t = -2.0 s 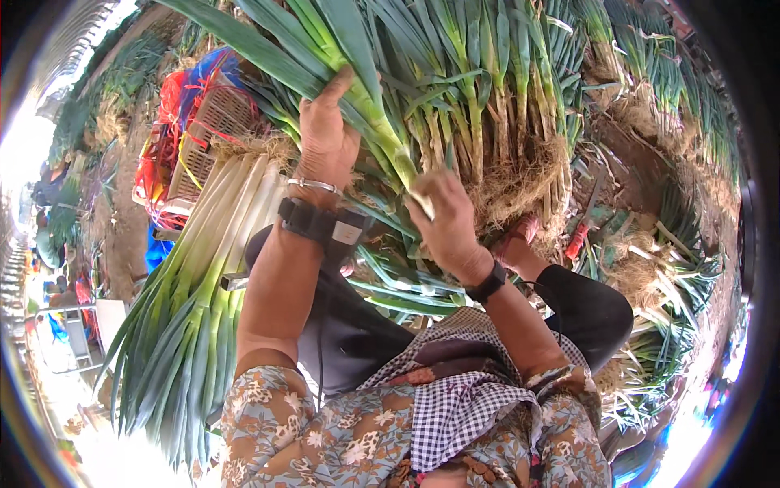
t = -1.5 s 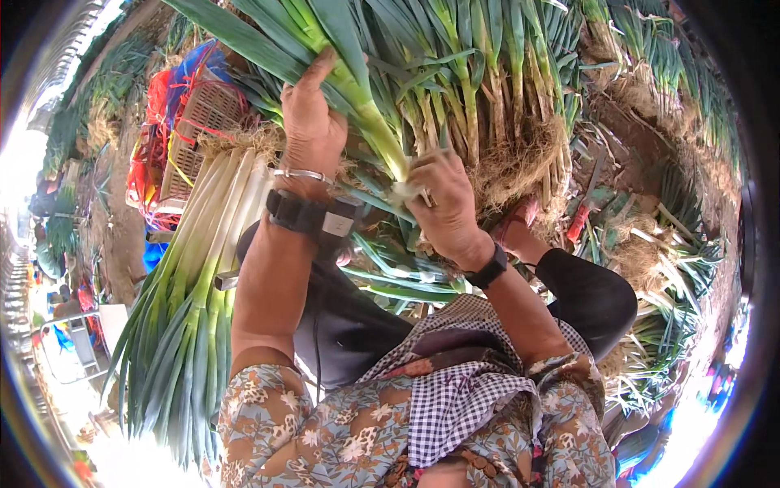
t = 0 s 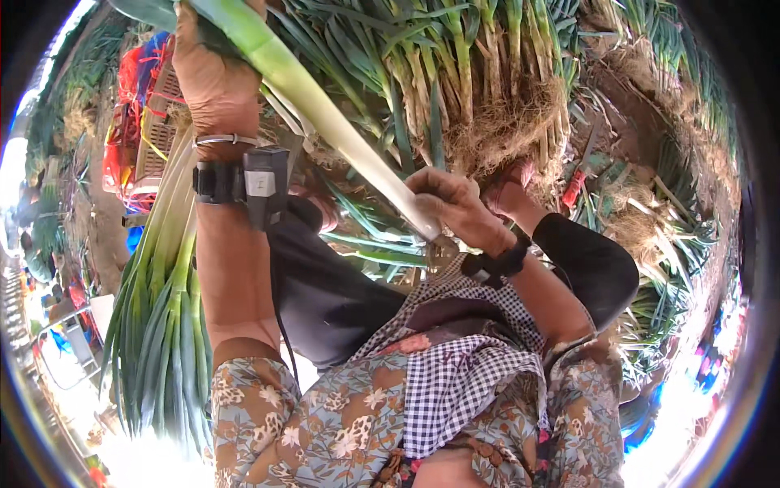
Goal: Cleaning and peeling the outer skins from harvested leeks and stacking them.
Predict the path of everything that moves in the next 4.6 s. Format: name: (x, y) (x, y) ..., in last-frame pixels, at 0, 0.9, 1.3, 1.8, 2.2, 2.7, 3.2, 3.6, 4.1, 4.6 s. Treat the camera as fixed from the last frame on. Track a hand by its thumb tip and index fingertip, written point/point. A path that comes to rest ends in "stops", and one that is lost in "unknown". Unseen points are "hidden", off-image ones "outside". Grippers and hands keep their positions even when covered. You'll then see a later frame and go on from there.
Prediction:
thick leek with green leaves: (271, 61) (238, 47) (234, 37) (239, 32) (261, 37) (361, 40) (379, 42) (380, 14) outside (292, 17)
left hand: outside (207, 9)/(254, 8) (203, 7)/(251, 5) (282, 12)/(261, 14) (213, 13)/(264, 6) (332, 34)/(361, 27) (349, 52)/(366, 34) (441, 116)/(468, 117) (352, 11)/(405, 12) (260, 4)/outside
right hand: (413, 201)/(402, 186) (486, 271)/(487, 259) (403, 216)/(401, 200) (419, 130)/(428, 99) (368, 218)/(370, 209) (401, 177)/(413, 169) (394, 198)/(397, 198) (427, 294)/(412, 301) (389, 211)/(372, 204) (435, 135)/(421, 139)

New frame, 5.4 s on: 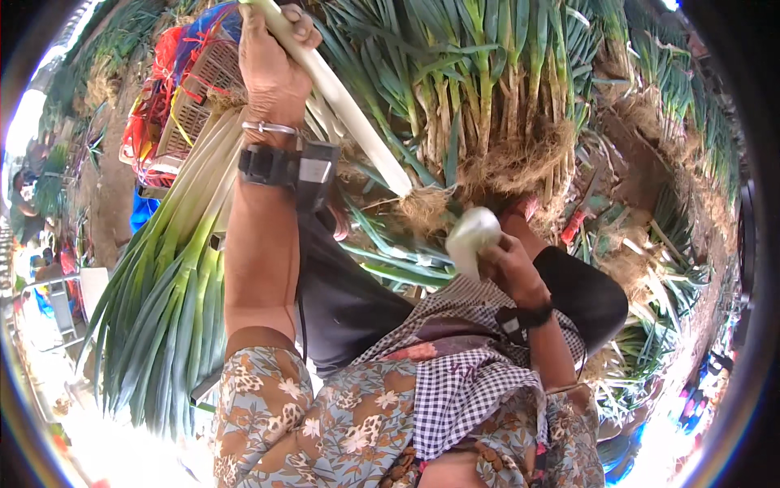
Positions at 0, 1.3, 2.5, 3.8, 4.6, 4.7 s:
thick leek with green leaves: (288, 37) (103, 181) (201, 244) hidden hidden hidden
left hand: (250, 7)/(282, 4) (80, 178)/(85, 172) (193, 268)/(186, 242) (200, 194)/(198, 175) (439, 99)/(444, 107) (431, 91)/(435, 98)
right hand: (476, 263)/(474, 255) (354, 141)/(338, 106) (241, 157)/(241, 152) (412, 137)/(408, 128) (457, 170)/(450, 173) (452, 171)/(448, 175)

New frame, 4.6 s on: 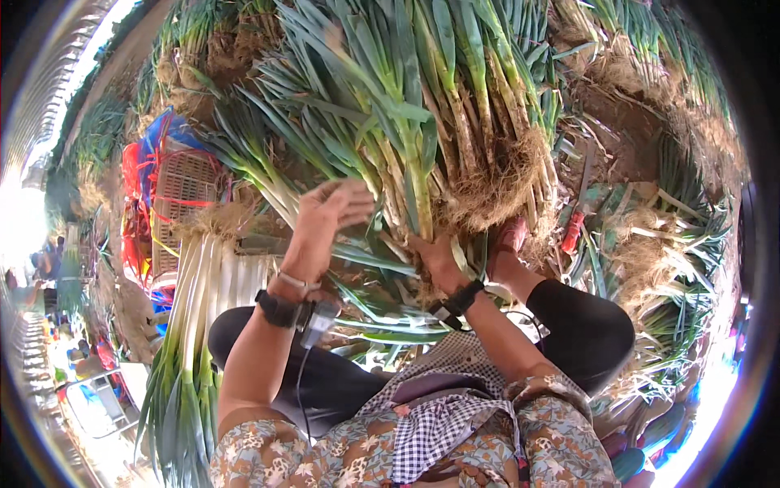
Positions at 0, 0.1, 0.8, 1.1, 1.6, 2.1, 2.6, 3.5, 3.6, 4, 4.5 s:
thick leek with green leaves: (414, 159) (406, 163) (285, 206) (268, 221) (254, 201) (322, 177) (337, 173) (308, 159) (311, 156) (311, 153) (209, 194)
left hand: (348, 189)/(362, 188) (338, 182)/(350, 181) (240, 192)/(260, 164) (214, 196)/(241, 170) (178, 186)/(207, 152) (307, 203)/(326, 179) (315, 202)/(344, 176) (328, 232)/(311, 223) (329, 234)/(315, 231) (269, 227)/(310, 213) (184, 192)/(230, 157)
right hand: (407, 237)/(403, 239) (401, 240)/(401, 243) (337, 226)/(326, 222) (411, 240)/(406, 243) (443, 280)/(439, 266) (383, 279)/(390, 269) (380, 324)/(381, 320) (355, 299)/(359, 295) (359, 296)/(365, 291) (369, 297)/(364, 290) (364, 274)/(354, 259)

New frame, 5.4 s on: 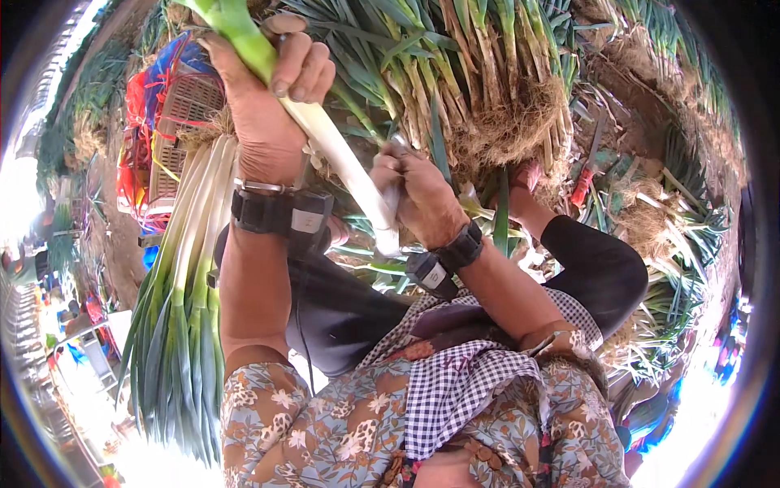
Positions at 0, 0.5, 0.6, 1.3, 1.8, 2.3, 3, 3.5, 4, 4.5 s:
thick leek with green leaves: (271, 73) (265, 67) (267, 68) (265, 69) (269, 63) (271, 82) (248, 69) (86, 184) (187, 283) (184, 290)
left hand: (196, 47)/(300, 28) (252, 14)/(262, 16) (272, 18)/(272, 20) (260, 19)/(263, 28) (254, 28)/(264, 22) (254, 35)/(261, 20) (221, 43)/(231, 29) (20, 296)/(27, 227) (174, 369)/(205, 356) (125, 397)/(123, 390)
right hand: (392, 143)/(381, 156) (394, 221)/(404, 187) (376, 231)/(379, 200) (437, 269)/(438, 262) (366, 196)/(380, 170) (379, 208)/(387, 192) (370, 220)/(373, 193) (216, 136)/(191, 116) (214, 171)/(206, 171) (207, 203)/(200, 199)

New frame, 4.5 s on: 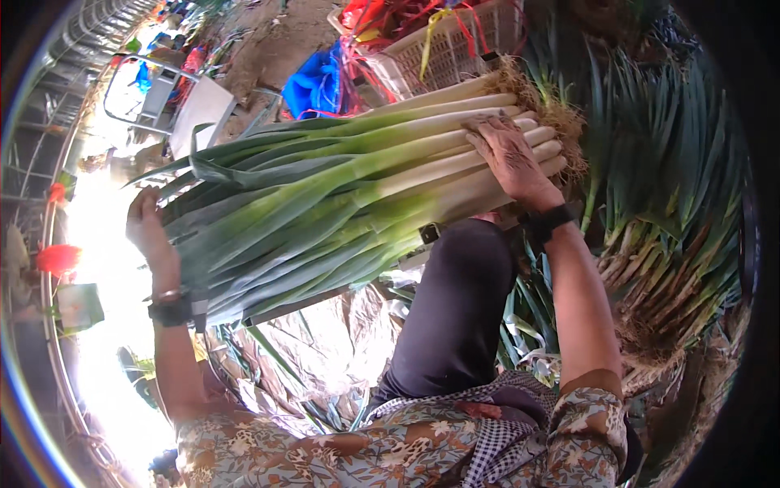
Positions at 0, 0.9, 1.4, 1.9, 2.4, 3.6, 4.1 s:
slender leek with green leaves: hidden hidden hidden (684, 274) (668, 271) (671, 296) (676, 302)
left hand: (162, 189)/(166, 177) (364, 153)/(373, 131) (694, 282)/(687, 283) (674, 298)/(669, 304) (671, 306)/(661, 309) (686, 297)/(689, 280) (692, 308)/(697, 289)
right hand: (475, 142)/(467, 127) (505, 181)/(509, 160) (635, 296)/(638, 291) (651, 302)/(664, 307) (622, 314)/(626, 316) (606, 354)/(604, 344) (655, 324)/(665, 302)

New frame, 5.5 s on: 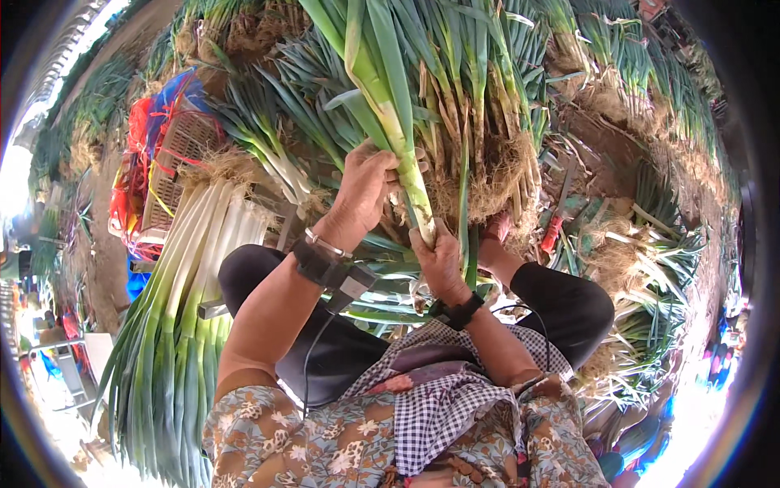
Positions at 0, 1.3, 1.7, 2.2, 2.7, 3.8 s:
slender leek with green leaves: (399, 140) (387, 91) (378, 106) (397, 94) (404, 89) (370, 166)
left hand: (398, 153)/(410, 142) (361, 101)/(363, 88) (377, 120)/(365, 113) (453, 253)/(450, 245) (363, 103)/(367, 101) (339, 103)/(360, 94)
right hand: (413, 232)/(417, 229) (393, 245)/(394, 249) (389, 251)/(392, 238) (408, 240)/(405, 236) (406, 248)/(405, 257) (391, 196)/(369, 178)

